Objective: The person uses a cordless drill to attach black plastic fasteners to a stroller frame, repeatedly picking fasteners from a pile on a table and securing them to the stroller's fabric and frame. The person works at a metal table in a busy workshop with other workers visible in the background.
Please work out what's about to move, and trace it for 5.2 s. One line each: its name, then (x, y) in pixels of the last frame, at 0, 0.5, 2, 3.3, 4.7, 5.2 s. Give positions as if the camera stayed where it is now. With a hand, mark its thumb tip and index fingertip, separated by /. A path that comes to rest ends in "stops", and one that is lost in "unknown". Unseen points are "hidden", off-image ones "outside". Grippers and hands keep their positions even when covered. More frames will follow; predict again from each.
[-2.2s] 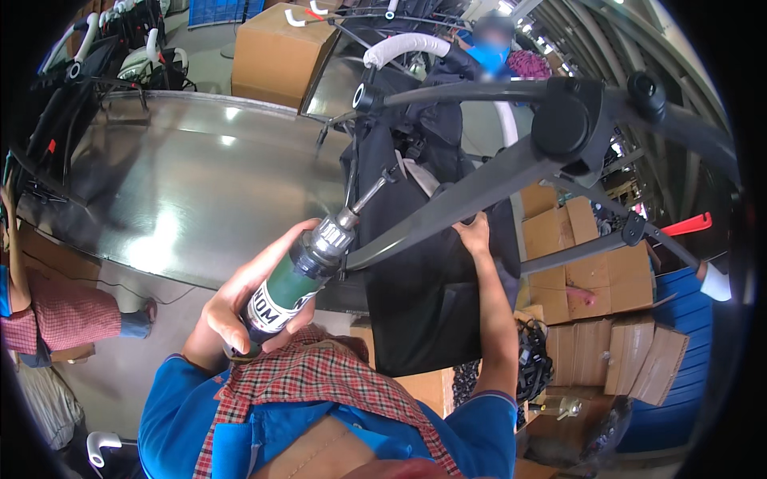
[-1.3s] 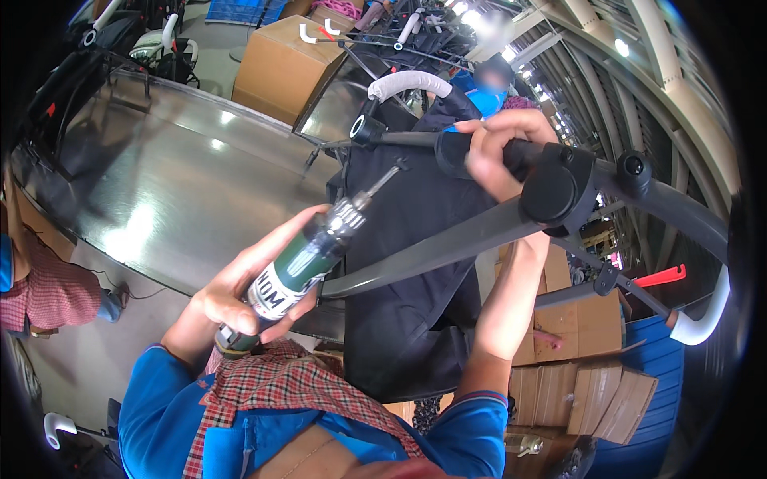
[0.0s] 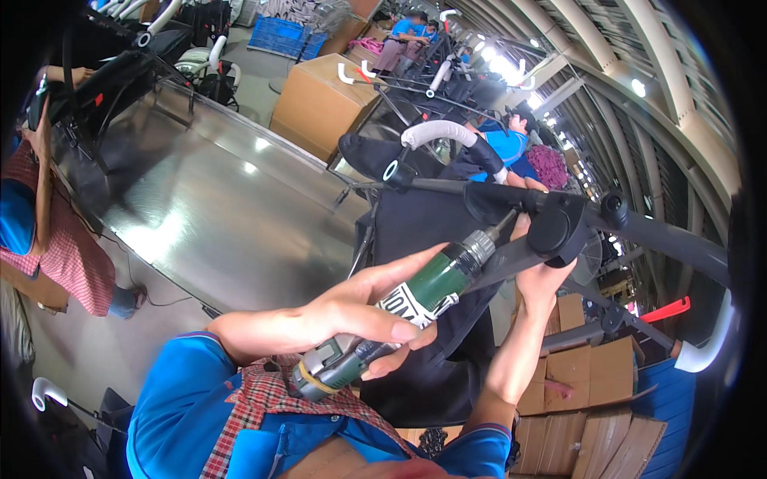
green electric drill: (419, 297) (269, 330) outside outside (430, 402) (375, 315)
black stroller: (437, 245) (445, 290) (428, 291) (428, 291) (428, 291) (440, 259)
black plastic fastener: hidden hidden (455, 472) outside (540, 334) (491, 217)
left hand: (415, 345)/(450, 252) (290, 299)/(303, 307) outside/(437, 468) outside (417, 463)/(459, 351) (354, 389)/(404, 254)
right hand: (520, 213)/(530, 182) (533, 298)/(543, 274) (459, 473)/(458, 469) (449, 469)/(454, 466) (526, 334)/(543, 318) (494, 213)/(509, 184)

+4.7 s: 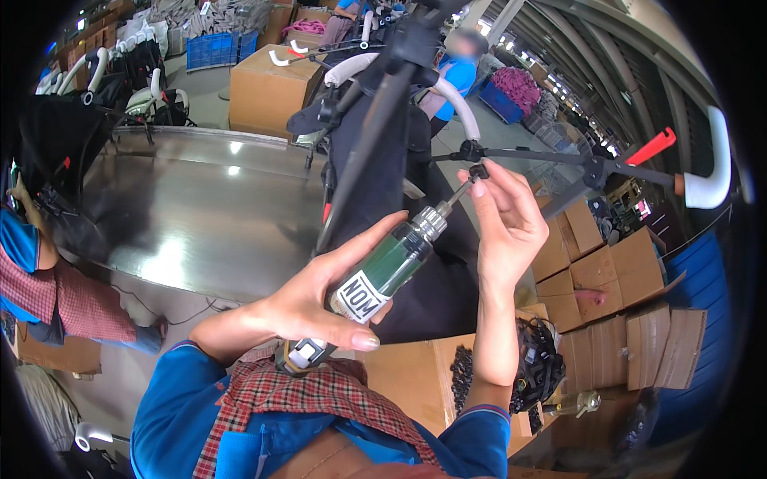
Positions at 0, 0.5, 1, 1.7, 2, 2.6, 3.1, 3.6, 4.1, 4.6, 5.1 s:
green electric drill: (378, 275) (290, 198) (315, 175) (323, 180) (320, 177) (295, 189) (279, 356) (276, 358) (238, 337) (275, 295) (278, 298)
black stroller: (401, 198) (394, 171) (391, 166) (380, 159) (377, 159) (373, 150) (377, 188) (251, 167) (114, 146) stops
black stroller: hidden hidden hidden hidden hidden (410, 63) (410, 63) (410, 63) (410, 63) (410, 63) (393, 60)
black plastic fastener: (477, 172) (362, 78) (367, 88) (368, 88) (367, 87) hidden hidden hidden hidden hidden hidden
left hand: (378, 349)/(401, 222) (273, 260)/(315, 148) (320, 208)/(328, 137) (343, 214)/(332, 136) (328, 196)/(337, 136) (267, 189)/(314, 173) (267, 337)/(279, 343) (278, 345)/(280, 341) (236, 317)/(241, 314) (281, 287)/(282, 292) (282, 292)/(283, 299)
right hand: (474, 188)/(483, 163) (396, 90)/(402, 63) (384, 89)/(382, 70) (385, 90)/(383, 71) (385, 91)/(383, 72) (402, 120)/(405, 99) (480, 214)/(473, 209) (313, 201)/(326, 193) (213, 236)/(212, 228) (371, 159)/(380, 162) (388, 127)/(386, 136)

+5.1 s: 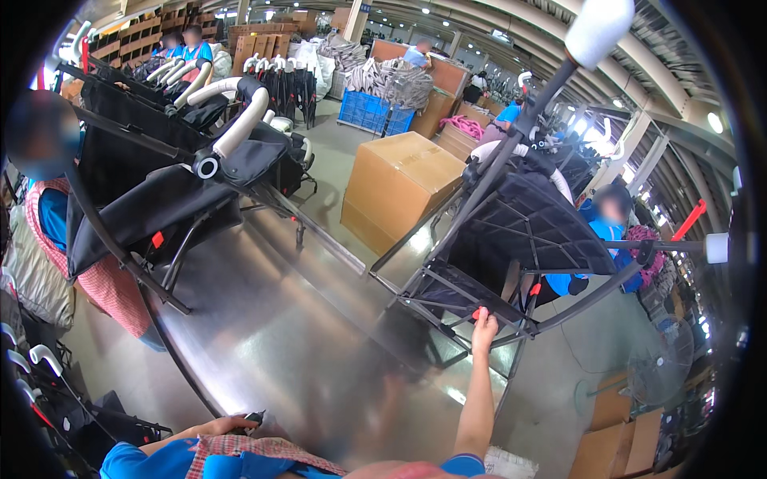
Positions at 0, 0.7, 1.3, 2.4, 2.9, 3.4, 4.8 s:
green electric drill: (248, 423) (220, 450) outside hidden outside outside outside
black stroller: (503, 245) outside (373, 466) stops
left hand: (255, 422)/(255, 425) (235, 452)/(238, 454) outside unknown
right hand: (481, 306)/(476, 313) outside outside unknown

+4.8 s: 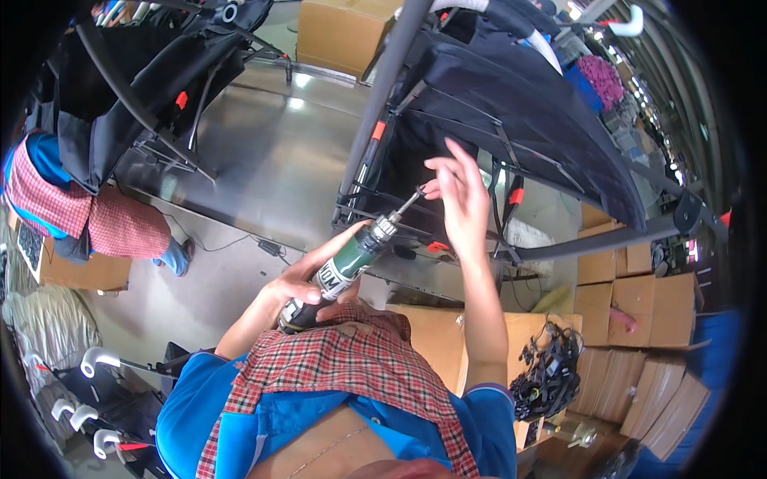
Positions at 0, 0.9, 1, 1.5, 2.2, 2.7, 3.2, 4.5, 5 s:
green electric drill: (339, 269) (372, 218) (373, 211) (379, 189) (381, 180) (391, 182) (381, 255) (485, 398) (481, 404)
black stroller: (479, 138) (470, 134) (468, 134) (473, 131) (475, 122) (480, 123) (471, 143) stops
black plastic fastener: (421, 189) (409, 134) (405, 130) (395, 114) hidden hidden hidden hidden hidden
left hand: (321, 301)/(372, 226) (388, 232)/(373, 178) (392, 223)/(372, 173) (411, 198)/(370, 156) (410, 198)/(373, 151) (408, 187)/(383, 148) (386, 273)/(410, 220) (486, 418)/(494, 386) (480, 425)/(490, 392)
right hand: (433, 177)/(442, 148) (388, 124)/(393, 138) (386, 121)/(393, 133) (395, 123)/(396, 121) (400, 120)/(398, 119) (407, 115)/(405, 116) (447, 159)/(443, 152) (509, 393)/(508, 388) (507, 396)/(502, 391)

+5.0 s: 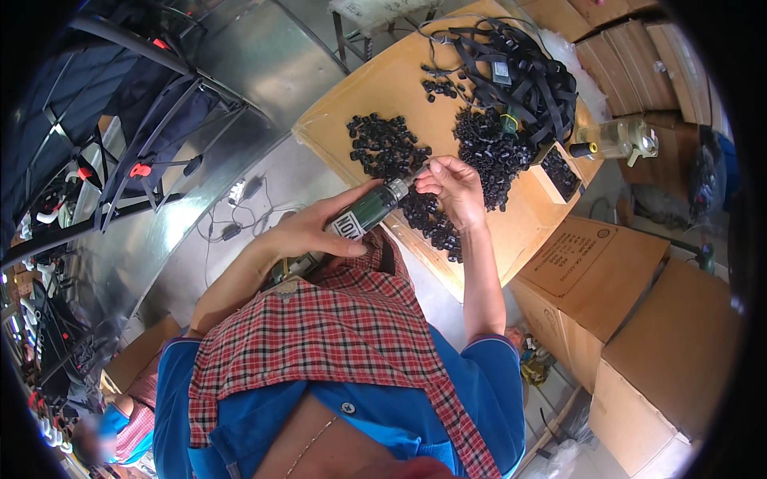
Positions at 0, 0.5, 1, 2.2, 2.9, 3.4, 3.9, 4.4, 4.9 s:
green electric drill: (355, 219) (351, 223) (324, 206) (133, 219) (125, 201) (123, 191) (143, 115) (147, 105) (151, 101)
black stroller: (90, 114) (90, 114) (90, 114) (90, 114) (95, 99) (102, 96) stops
black plastic fastener: (428, 165) (423, 168) (380, 132) (128, 119) (106, 114) (106, 114) (143, 52) (151, 47) (151, 46)
left hand: (364, 254)/(378, 186) (355, 258)/(372, 189) (331, 235)/(348, 161) (133, 256)/(139, 163) (121, 225)/(127, 155) (120, 207)/(125, 152) (149, 110)/(139, 90) (153, 98)/(146, 86) (162, 96)/(147, 83)
right hand: (435, 163)/(425, 162) (434, 161)/(427, 165) (461, 121)/(460, 116) (152, 117)/(139, 103) (165, 21)/(155, 22) (171, 22)/(164, 15) (148, 50)/(145, 36) (165, 44)/(163, 31) (168, 46)/(161, 33)

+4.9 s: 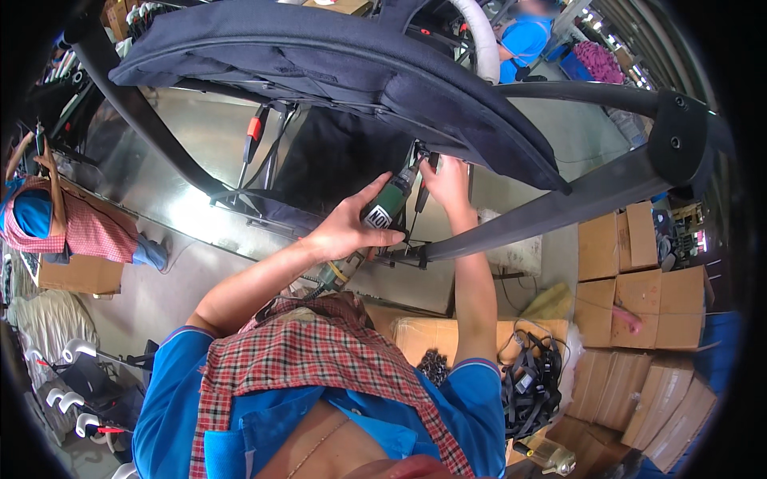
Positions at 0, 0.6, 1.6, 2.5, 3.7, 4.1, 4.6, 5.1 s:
green electric drill: (381, 212) (390, 213) (116, 247) (250, 151) (288, 345) (360, 388) (382, 422) (381, 425)
black stroller: (354, 120) (351, 120) (356, 114) (348, 114) (391, 299) stops
left hand: (399, 240)/(389, 180) (403, 238)/(392, 179) (113, 254)/(149, 234) (278, 121)/(277, 137) (316, 348)/(317, 332) (369, 412)/(381, 373) (373, 448)/(405, 408) (372, 451)/(404, 410)
right hand: (421, 158)/(431, 139) (435, 152)/(436, 143) (426, 184)/(425, 183) (442, 163)/(435, 173) (459, 408)/(463, 406) (468, 394)/(469, 394) (448, 413)/(446, 408) (441, 413)/(439, 408)

